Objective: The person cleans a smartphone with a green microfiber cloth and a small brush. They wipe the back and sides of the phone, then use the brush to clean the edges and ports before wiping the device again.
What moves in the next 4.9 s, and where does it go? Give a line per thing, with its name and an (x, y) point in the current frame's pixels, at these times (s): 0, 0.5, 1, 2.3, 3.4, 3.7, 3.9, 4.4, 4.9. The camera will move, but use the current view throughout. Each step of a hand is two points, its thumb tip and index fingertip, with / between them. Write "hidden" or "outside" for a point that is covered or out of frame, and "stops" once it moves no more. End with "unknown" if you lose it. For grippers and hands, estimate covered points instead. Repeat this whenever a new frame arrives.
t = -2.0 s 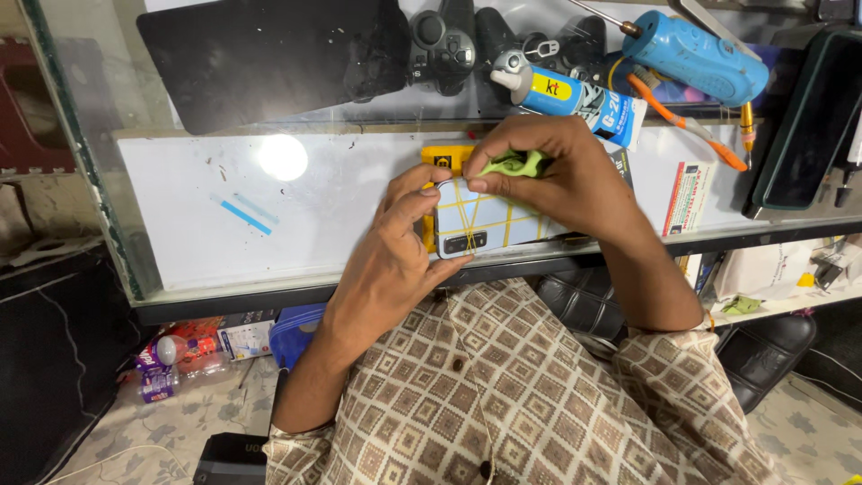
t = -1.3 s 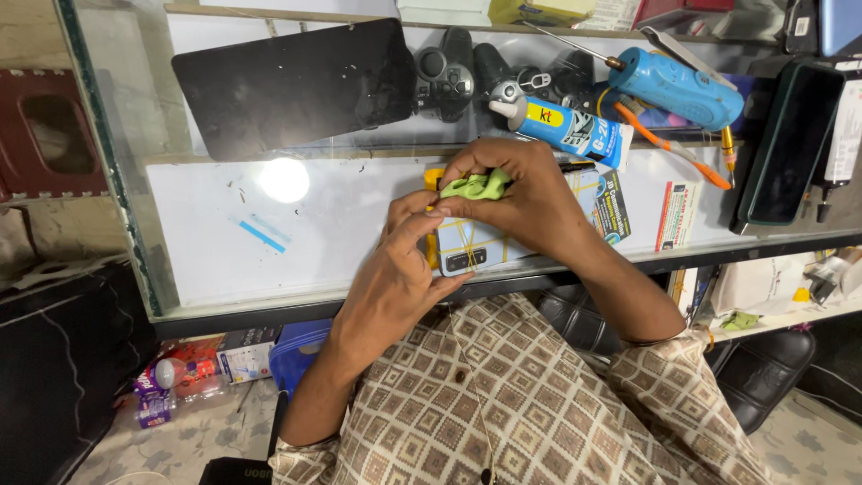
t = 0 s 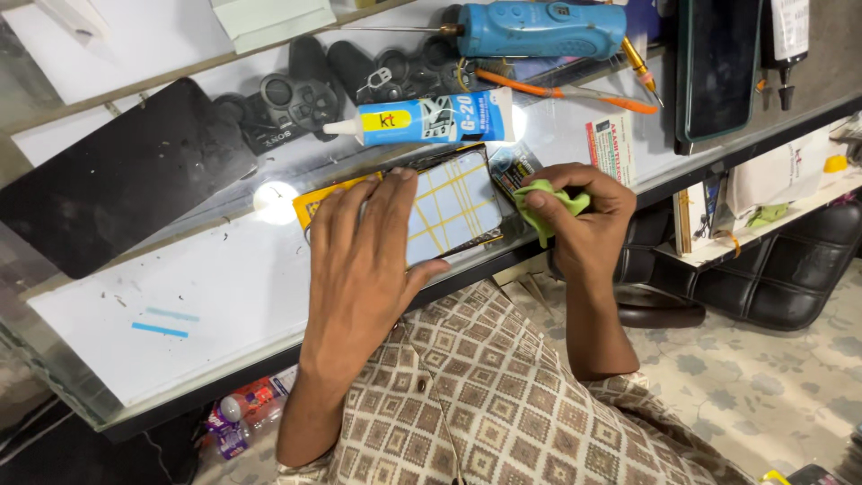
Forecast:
light blue smartphone wrapped in yellow rubber bands: (420, 213) (417, 221) (405, 242) (380, 242) (409, 283) (399, 266) (390, 284) (388, 307) (407, 332)
green microfiber cloth: (548, 206) (569, 192) (558, 191) (409, 168) (335, 214) stops
left hand: (446, 272)/(407, 175) (438, 266)/(426, 181) (428, 272)/(424, 212) (416, 283)/(315, 233) (337, 269)/(337, 242) (322, 233)/(328, 213) (297, 230)/(307, 235) (339, 243)/(371, 208) (352, 261)/(418, 226)
right hand: (533, 193)/(547, 187) (526, 183)/(534, 167) (490, 197)/(482, 184) (474, 258)/(447, 184) (432, 258)/(431, 184) (406, 239)/(405, 163) (398, 253)/(387, 173) (398, 278)/(388, 181) (413, 294)/(376, 238)

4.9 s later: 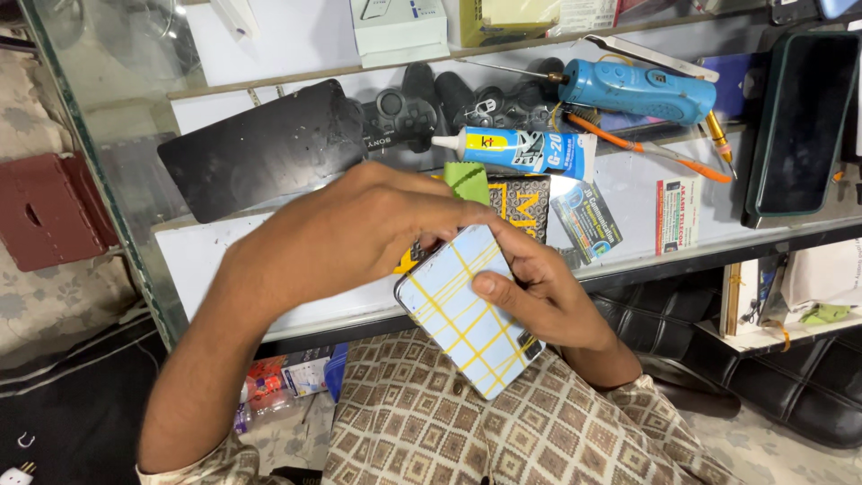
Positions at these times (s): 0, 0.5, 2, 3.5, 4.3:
light blue smartphone wrapped in yellow rubber bands: (471, 310) (475, 323) (479, 172) (477, 196) (493, 156)
green microfiber cloth: (467, 182) (467, 182) (467, 182) (467, 182) (370, 229)
left hand: (443, 235)/(505, 215) (454, 252)/(493, 229) (441, 285)/(394, 219) (407, 275)/(382, 229) (402, 243)/(357, 196)
right hand: (479, 280)/(453, 228) (482, 291)/(458, 240) (518, 201)/(530, 137) (510, 224)/(504, 190) (559, 214)/(587, 163)

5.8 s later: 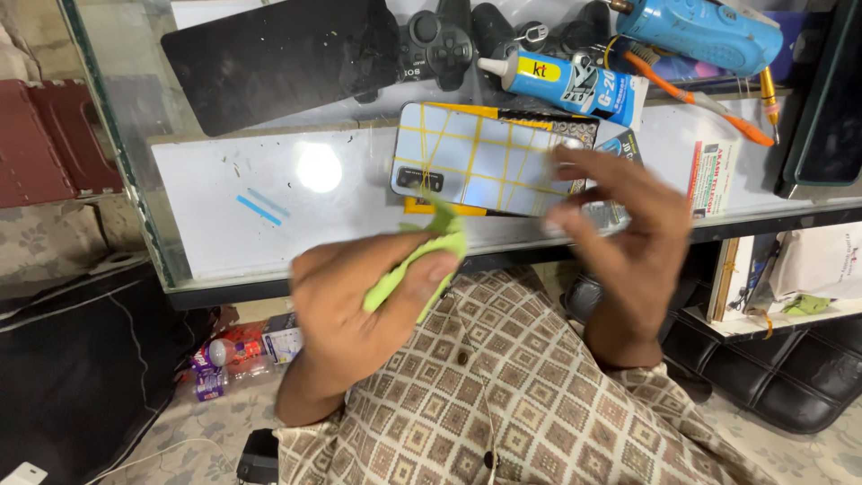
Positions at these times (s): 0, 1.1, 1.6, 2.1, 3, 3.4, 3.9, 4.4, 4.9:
green microfiber cloth: (424, 259) (479, 223) (470, 197) (447, 196) (467, 228) (518, 242) (536, 270) (538, 227) (494, 214)
left hand: (449, 255)/(439, 232) (477, 228)/(471, 205) (474, 229)/(467, 221) (481, 261)/(483, 231) (450, 240)/(463, 210) (510, 221)/(515, 198) (515, 275)/(488, 271) (444, 246)/(410, 160) (422, 216)/(430, 103)
right hand: (540, 224)/(555, 162) (503, 230)/(502, 217) (500, 232)/(522, 225) (488, 263)/(520, 218) (488, 245)/(490, 224) (545, 219)/(536, 221) (546, 263)/(529, 266) (492, 234)/(492, 222) (481, 232)/(451, 203)

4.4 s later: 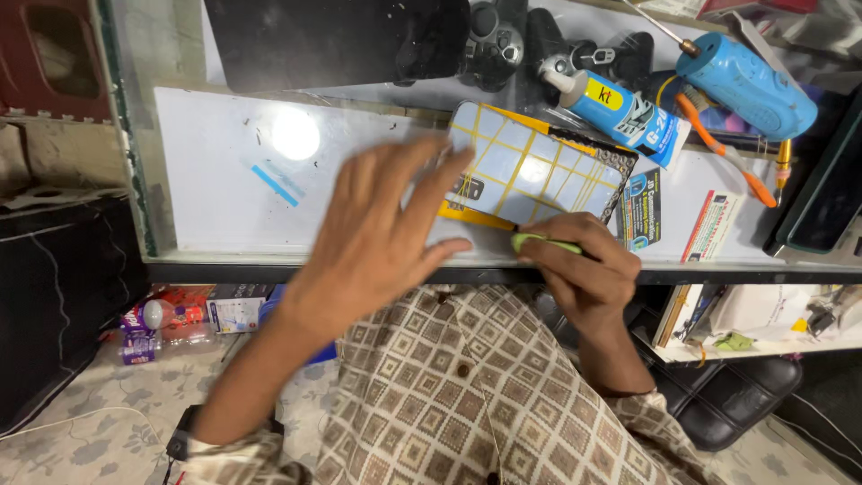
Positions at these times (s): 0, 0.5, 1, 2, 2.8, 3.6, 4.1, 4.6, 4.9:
green microfiber cloth: (545, 245) (500, 218) (513, 213) (541, 220) (539, 225) (542, 228) (544, 229) (568, 244) (609, 261)
left hand: (466, 254)/(460, 161) (449, 219)/(494, 104) (446, 220)/(486, 104) (448, 215)/(491, 102) (447, 217)/(490, 103) (450, 219)/(493, 107) (443, 221)/(488, 109) (448, 226)/(490, 109) (484, 222)/(526, 111)
right hand: (520, 250)/(524, 239) (505, 246)/(484, 212) (500, 248)/(478, 215) (538, 250)/(515, 220) (548, 254)/(524, 221) (543, 261)/(520, 223) (538, 257)/(521, 221) (579, 266)/(577, 247) (661, 238)/(643, 240)

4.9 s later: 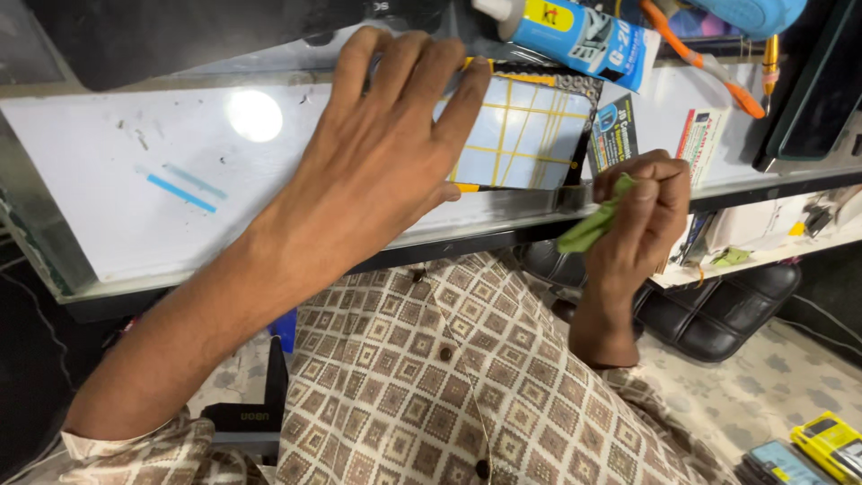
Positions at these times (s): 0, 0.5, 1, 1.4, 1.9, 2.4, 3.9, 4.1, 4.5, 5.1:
light blue smartphone wrapped in yellow rubber bands: (492, 131) (562, 148) (561, 167) (566, 196) (560, 224) (563, 184) (518, 173) (502, 187) (471, 199) (550, 215)
green microfiber cloth: (595, 220) (609, 240) (565, 246) (563, 250) (551, 269) (609, 251) hidden (549, 109) (546, 158) (581, 208)
left hand: (452, 199)/(472, 67) (523, 227)/(480, 105) (533, 237)/(459, 173) (528, 249)/(455, 196) (540, 261)/(458, 198) (530, 207)/(458, 185) (547, 295)/(488, 155) (525, 304)/(489, 161) (446, 292)/(494, 177) (535, 303)/(559, 206)
right hand: (649, 187)/(631, 191) (604, 226)/(612, 201) (550, 228)/(549, 199) (556, 232)/(552, 202) (545, 230)/(555, 200) (559, 202)/(575, 195) (533, 188)/(558, 149) (509, 186)/(533, 145) (568, 171)/(588, 157) (612, 228)/(613, 200)

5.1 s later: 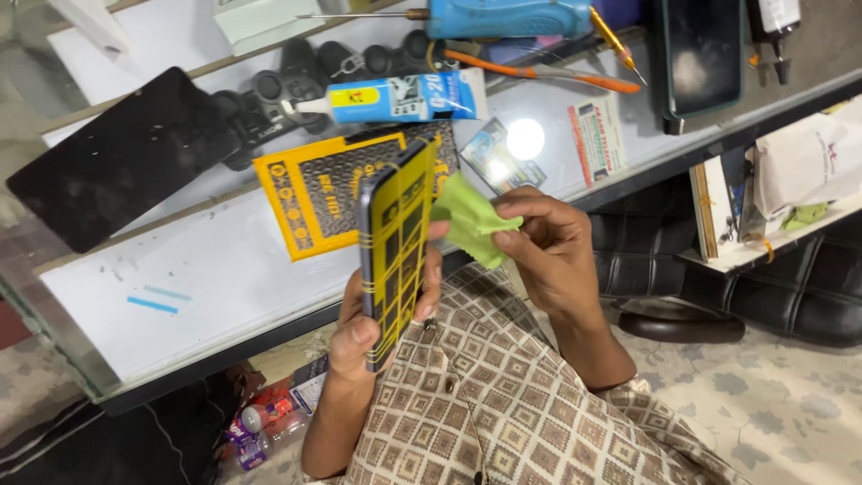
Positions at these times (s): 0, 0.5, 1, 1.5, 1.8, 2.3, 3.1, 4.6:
light blue smartphone wrapped in yellow rubber bands: (399, 242) (400, 248) (396, 284) (422, 332) (424, 338) (415, 327) (407, 279) (399, 192)
green microfiber cloth: (471, 220) (482, 232) (503, 237) (507, 259) (491, 285) (484, 290) (488, 215) (508, 169)
left hand: (367, 325)/(437, 227) (375, 329)/(432, 227) (357, 359)/(434, 256) (397, 399)/(401, 269) (421, 381)/(367, 274) (413, 355)/(350, 272) (396, 306)/(351, 250) (370, 194)/(376, 160)
right hand: (505, 229)/(501, 203) (524, 219)/(496, 195) (543, 229)/(541, 236) (525, 238)/(521, 237) (525, 284)/(514, 264) (483, 326)/(481, 305) (505, 199)/(492, 208) (475, 156)/(486, 143)

